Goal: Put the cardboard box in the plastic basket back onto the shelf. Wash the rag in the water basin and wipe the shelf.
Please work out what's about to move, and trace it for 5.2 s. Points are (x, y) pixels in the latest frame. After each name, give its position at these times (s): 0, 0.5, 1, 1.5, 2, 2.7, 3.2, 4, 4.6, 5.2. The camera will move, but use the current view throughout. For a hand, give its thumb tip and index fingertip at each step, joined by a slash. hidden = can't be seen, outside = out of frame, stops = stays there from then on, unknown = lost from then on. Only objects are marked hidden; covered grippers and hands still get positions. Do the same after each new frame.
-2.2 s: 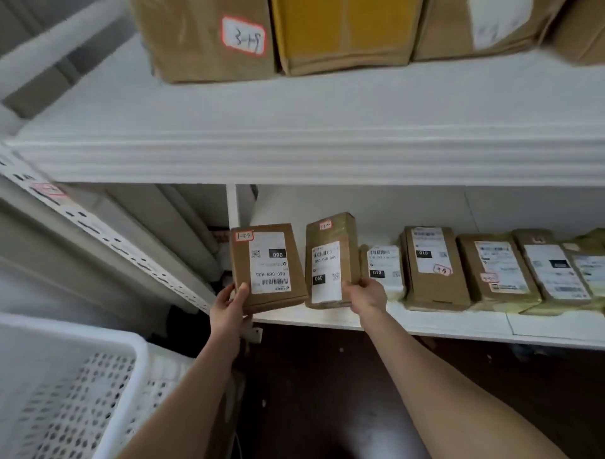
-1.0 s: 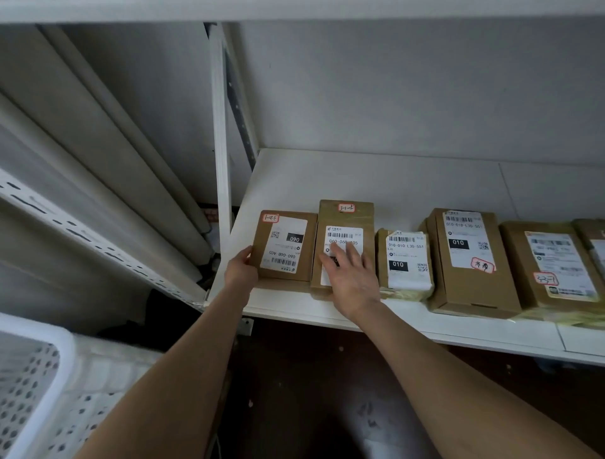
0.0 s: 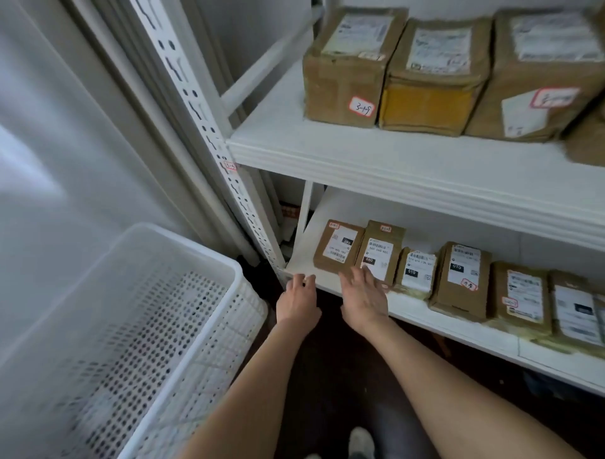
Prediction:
left hand: (315, 305)/(312, 273) (394, 396)/(396, 343) outside unknown
right hand: (346, 303)/(342, 265) (461, 411)/(462, 347) outside unknown

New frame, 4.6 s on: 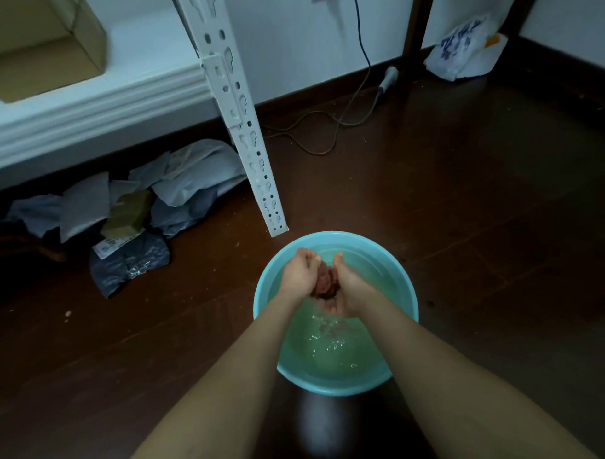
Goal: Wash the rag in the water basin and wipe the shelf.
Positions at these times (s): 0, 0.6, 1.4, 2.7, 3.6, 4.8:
reddish-orange rag: (325, 281) (328, 282) (328, 301) (330, 274) (327, 308) (332, 264)
left hand: (316, 253)/(314, 259) (323, 247)/(323, 263) (311, 308)/(311, 309) (331, 245)/(326, 254) (315, 323)/(314, 323) (336, 245)/(328, 254)
right hand: (336, 254)/(312, 276) (331, 253)/(325, 269) (344, 321)/(346, 303) (326, 243)/(328, 264) (343, 323)/(345, 316) (342, 233)/(319, 259)

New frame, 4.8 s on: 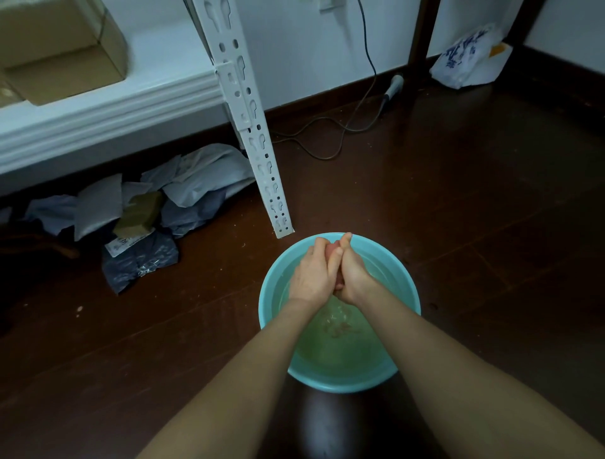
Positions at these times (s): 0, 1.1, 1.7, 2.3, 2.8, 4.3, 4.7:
reddish-orange rag: (336, 263) (324, 260) (332, 257) (323, 262) (324, 268) hidden hidden
left hand: (340, 244)/(332, 253) (310, 237)/(318, 243) (327, 226)/(327, 241) (318, 243)/(321, 248) (314, 258)/(320, 254) unknown
right hand: (346, 233)/(324, 257) (332, 236)/(315, 257) (336, 230)/(323, 251) (329, 242)/(321, 254) (325, 275)/(326, 270) unknown

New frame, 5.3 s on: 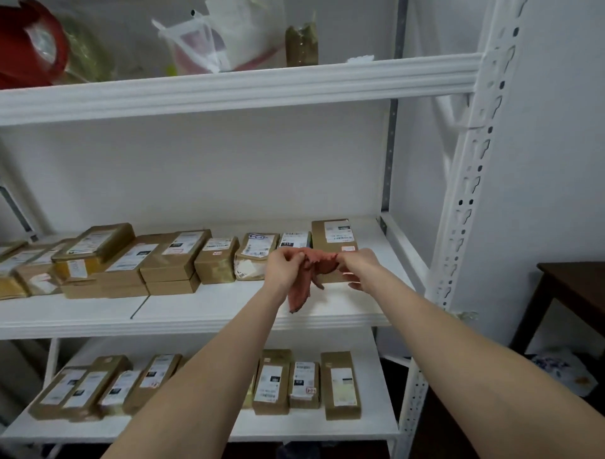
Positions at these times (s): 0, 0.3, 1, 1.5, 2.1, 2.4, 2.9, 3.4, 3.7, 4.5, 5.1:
reddish-orange rag: (310, 273) (310, 277) (337, 263) (335, 279) (327, 281) (328, 279) (326, 273) (342, 268) (347, 259) (349, 293) (378, 290)
left hand: (299, 253)/(303, 253) (318, 254)/(318, 248) (312, 239)/(313, 241) (308, 259)/(302, 256) (284, 255)/(286, 253) (294, 263)/(281, 257) (290, 249)/(288, 258) (322, 253)/(310, 245) (332, 244)/(330, 239) (340, 298)/(336, 282) (371, 301)/(366, 281)
right hand: (334, 261)/(338, 261) (316, 236)/(314, 256) (332, 245)/(334, 241) (342, 240)/(353, 241) (353, 253)/(350, 247) (342, 248)/(349, 250) (348, 243)/(352, 247) (345, 251)/(337, 246) (354, 242)/(348, 235) (350, 299)/(346, 288) (383, 295)/(379, 288)

